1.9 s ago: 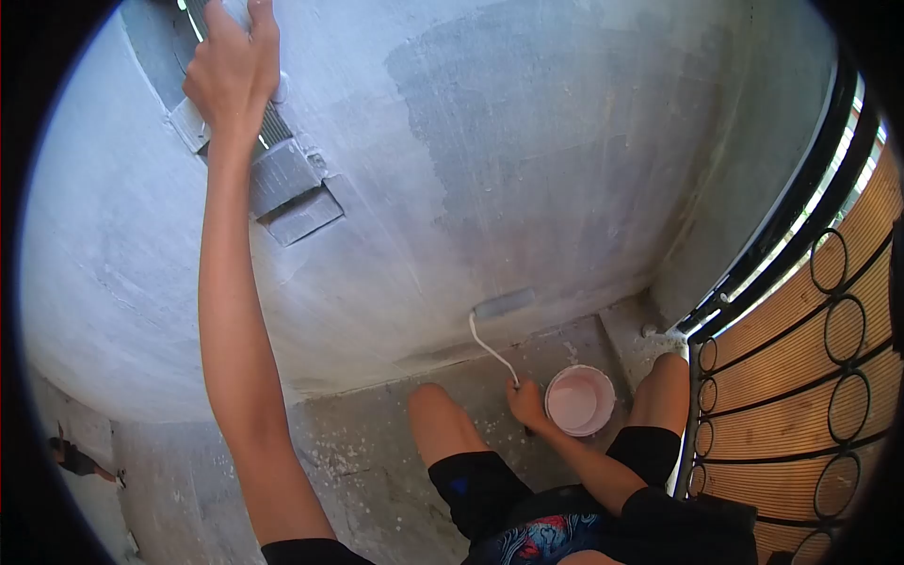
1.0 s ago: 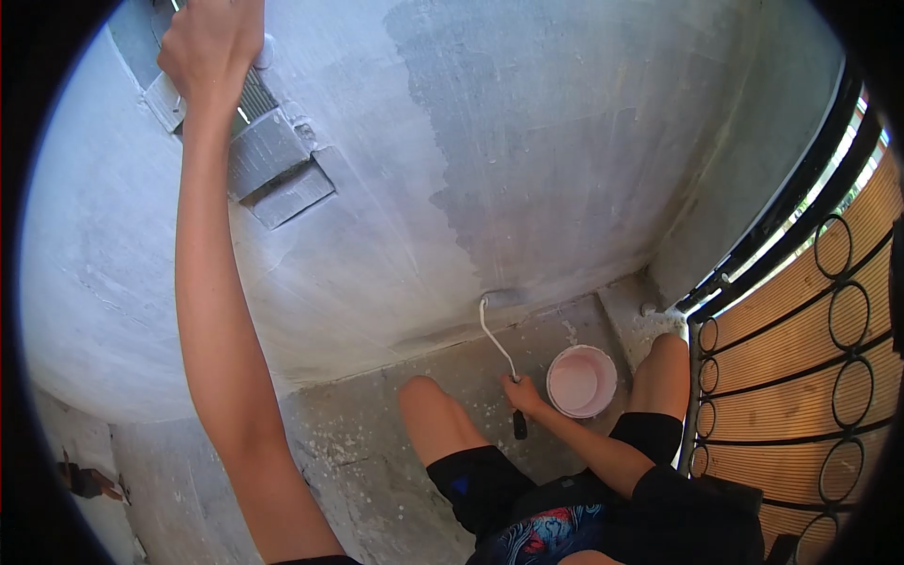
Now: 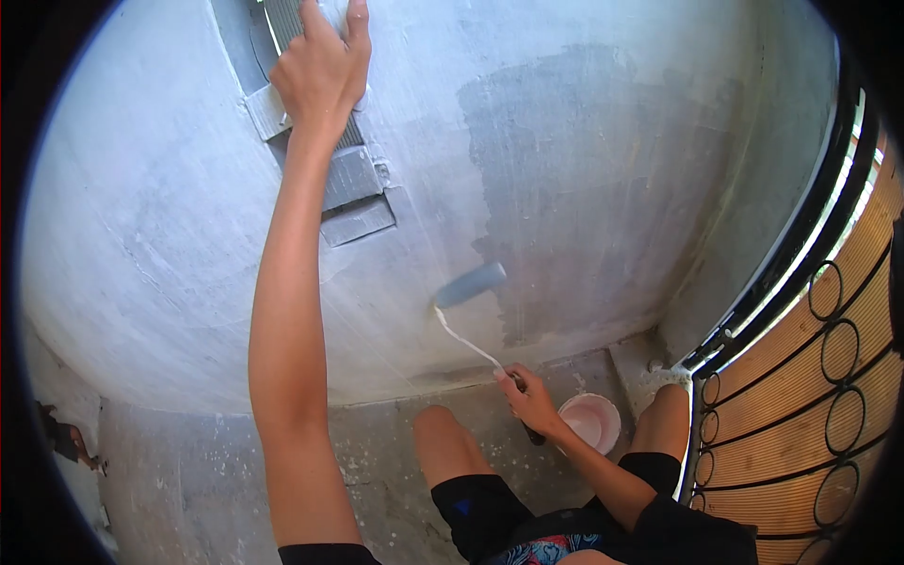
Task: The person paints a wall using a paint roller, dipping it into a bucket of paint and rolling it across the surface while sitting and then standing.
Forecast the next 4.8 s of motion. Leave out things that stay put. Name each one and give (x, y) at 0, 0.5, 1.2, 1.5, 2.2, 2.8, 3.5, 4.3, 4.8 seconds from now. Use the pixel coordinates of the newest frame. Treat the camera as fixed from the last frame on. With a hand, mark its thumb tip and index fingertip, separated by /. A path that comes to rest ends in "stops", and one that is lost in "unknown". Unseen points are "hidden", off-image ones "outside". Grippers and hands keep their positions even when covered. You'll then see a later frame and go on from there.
paint roller with black handle: (463, 339) (467, 287) (557, 172) (523, 168) (520, 293) (505, 203) (485, 177) (496, 228) (501, 219)
left hand: (369, 5)/(318, 12) outside/(303, 9) outside/(304, 8) (355, 0)/(303, 9) outside/(307, 11) (354, 1)/(304, 9) outside/(309, 12) outside/(305, 10) outside/(315, 14)
right hand: (502, 374)/(501, 379) (510, 347)/(492, 333) (547, 276)/(564, 228) (506, 269)/(517, 224) (499, 357)/(496, 331) (477, 295)/(473, 265) (457, 276)/(455, 242) (468, 319)/(464, 294) (472, 306)/(469, 282)

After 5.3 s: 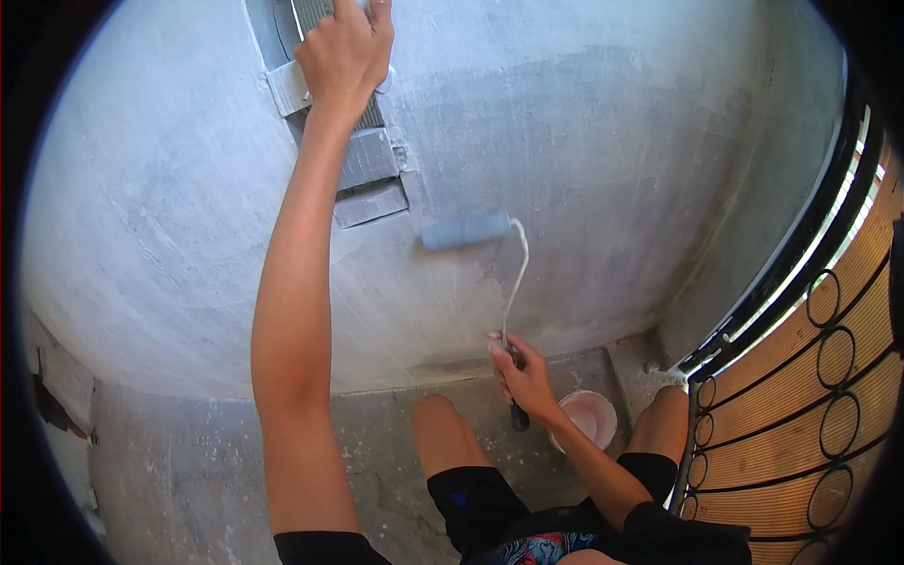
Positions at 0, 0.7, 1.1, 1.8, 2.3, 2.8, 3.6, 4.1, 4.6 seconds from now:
paint roller with black handle: (518, 281) (520, 344) (510, 275) (513, 326) (526, 373) (522, 370) (521, 371) (523, 359) (528, 344)
right hand: (493, 352)/(487, 340) (503, 390)/(498, 390) (483, 338)/(477, 332) (495, 376)/(492, 374) (513, 408)/(511, 412) (510, 390)/(502, 403) (510, 387)/(502, 402) (511, 389)/(504, 400) (516, 377)/(505, 391)

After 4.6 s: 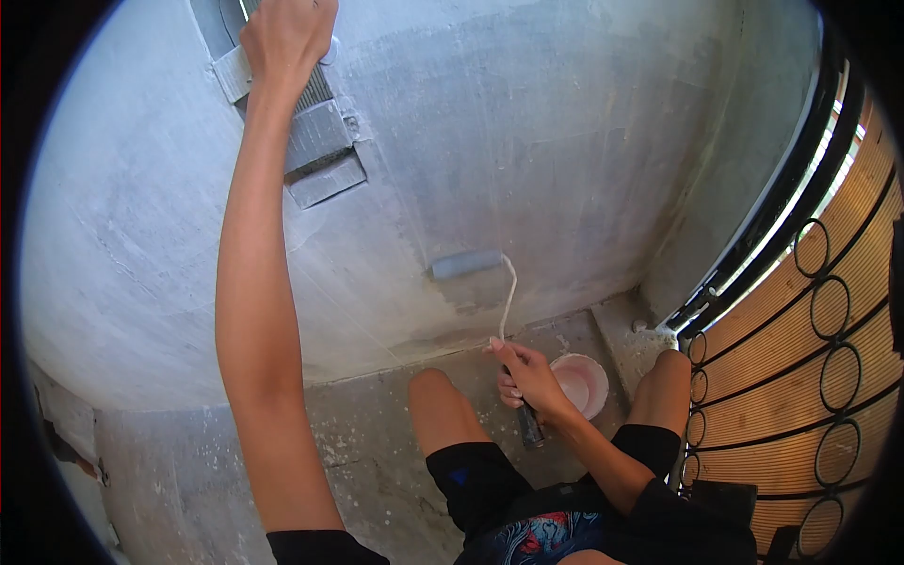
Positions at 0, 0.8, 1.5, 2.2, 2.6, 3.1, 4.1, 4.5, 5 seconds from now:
paint roller with black handle: (506, 309) (511, 342) (508, 269) (501, 278) (509, 333) (490, 299) (494, 338) (459, 290) (538, 327)
right hand: (496, 345)/(487, 360) (499, 358)/(495, 373) (493, 321)/(483, 333) (483, 333)/(479, 343) (497, 367)/(495, 376) (484, 355)/(473, 364) (486, 378)/(485, 382) (457, 348)/(457, 339) (535, 383)/(540, 376)

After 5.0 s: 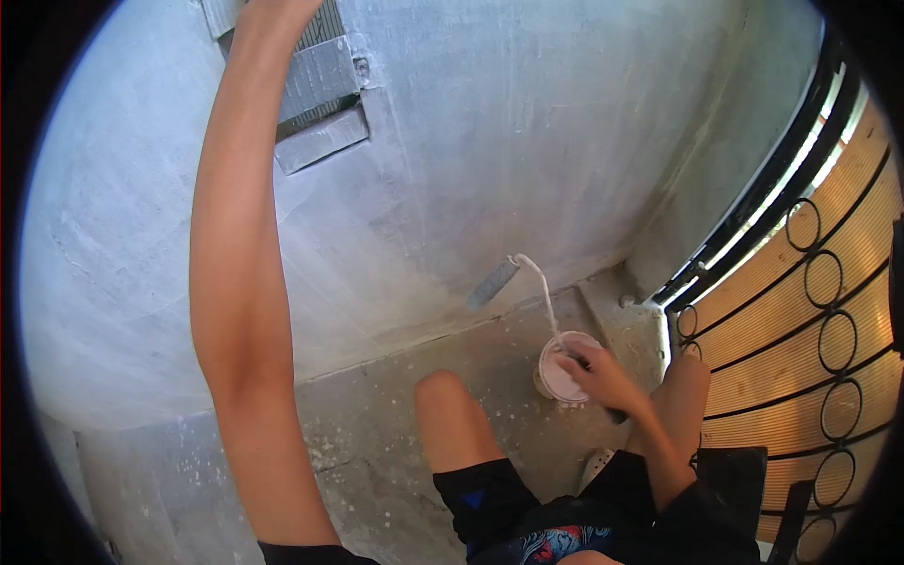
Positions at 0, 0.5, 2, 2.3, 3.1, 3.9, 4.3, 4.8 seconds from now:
paint roller with black handle: (548, 304) (610, 341) hidden (591, 380) hidden (505, 321) (374, 314) (352, 264)
right hand: (551, 363)/(552, 356) (668, 351)/(666, 326) unknown

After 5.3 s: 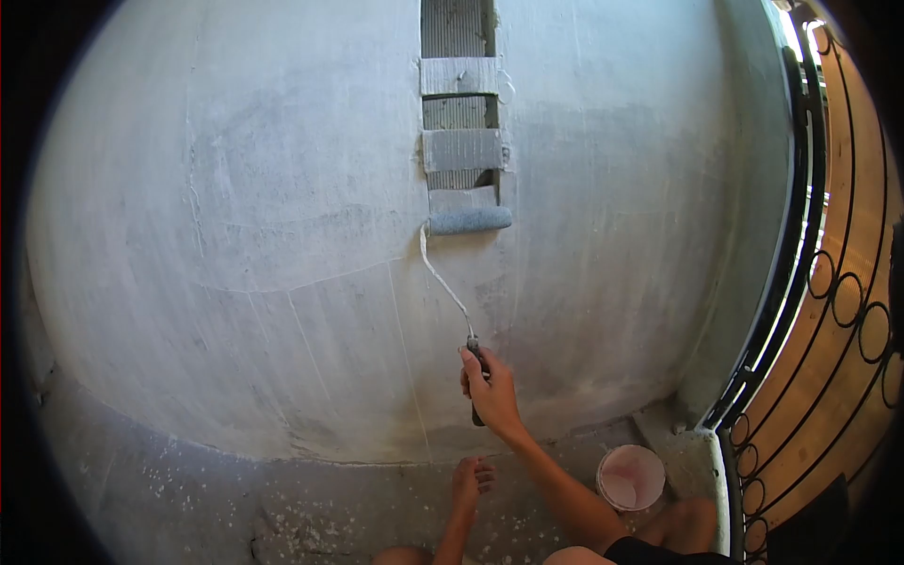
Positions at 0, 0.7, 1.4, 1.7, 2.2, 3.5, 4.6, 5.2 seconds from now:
paint roller with black handle: (445, 285) (449, 289) (482, 262) (480, 324) (472, 296) (437, 324) (426, 342) (431, 373)
left hand: (472, 460)/(483, 459) (465, 460)/(480, 460) (465, 460)/(478, 459) (468, 459)/(482, 459) (472, 460)/(484, 461) (455, 455)/(473, 452) (457, 406)/(459, 435) (464, 424)/(463, 447)
right hand: (467, 355)/(463, 359) (469, 358)/(460, 364) (509, 323)/(494, 346) (508, 373)/(503, 401) (498, 353)/(495, 385) (459, 375)/(459, 400) outside/(528, 562) (536, 552)/(536, 548)

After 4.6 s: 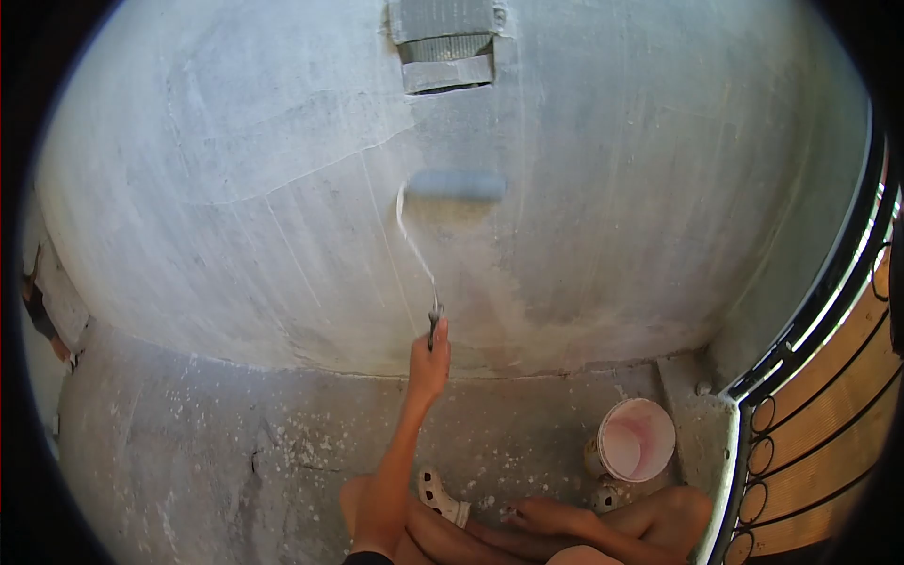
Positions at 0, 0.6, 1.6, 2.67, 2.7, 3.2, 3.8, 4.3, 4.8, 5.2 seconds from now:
paint roller with black handle: (414, 246) (423, 282) (427, 270) (446, 255) (447, 267) (445, 253) (440, 252) (451, 332) (460, 339) (454, 318)
left hand: (444, 324)/(444, 359) (454, 345)/(452, 371) (438, 345)/(431, 372) (474, 329)/(468, 360) (479, 341)/(474, 372) (481, 330)/(484, 373) (479, 323)/(482, 368) (478, 388)/(476, 420) (488, 395)/(482, 425) (474, 383)/(463, 410)
right hand: (507, 520)/(507, 511) (515, 503)/(519, 496) (515, 501)/(520, 492) (518, 500)/(522, 492) stops

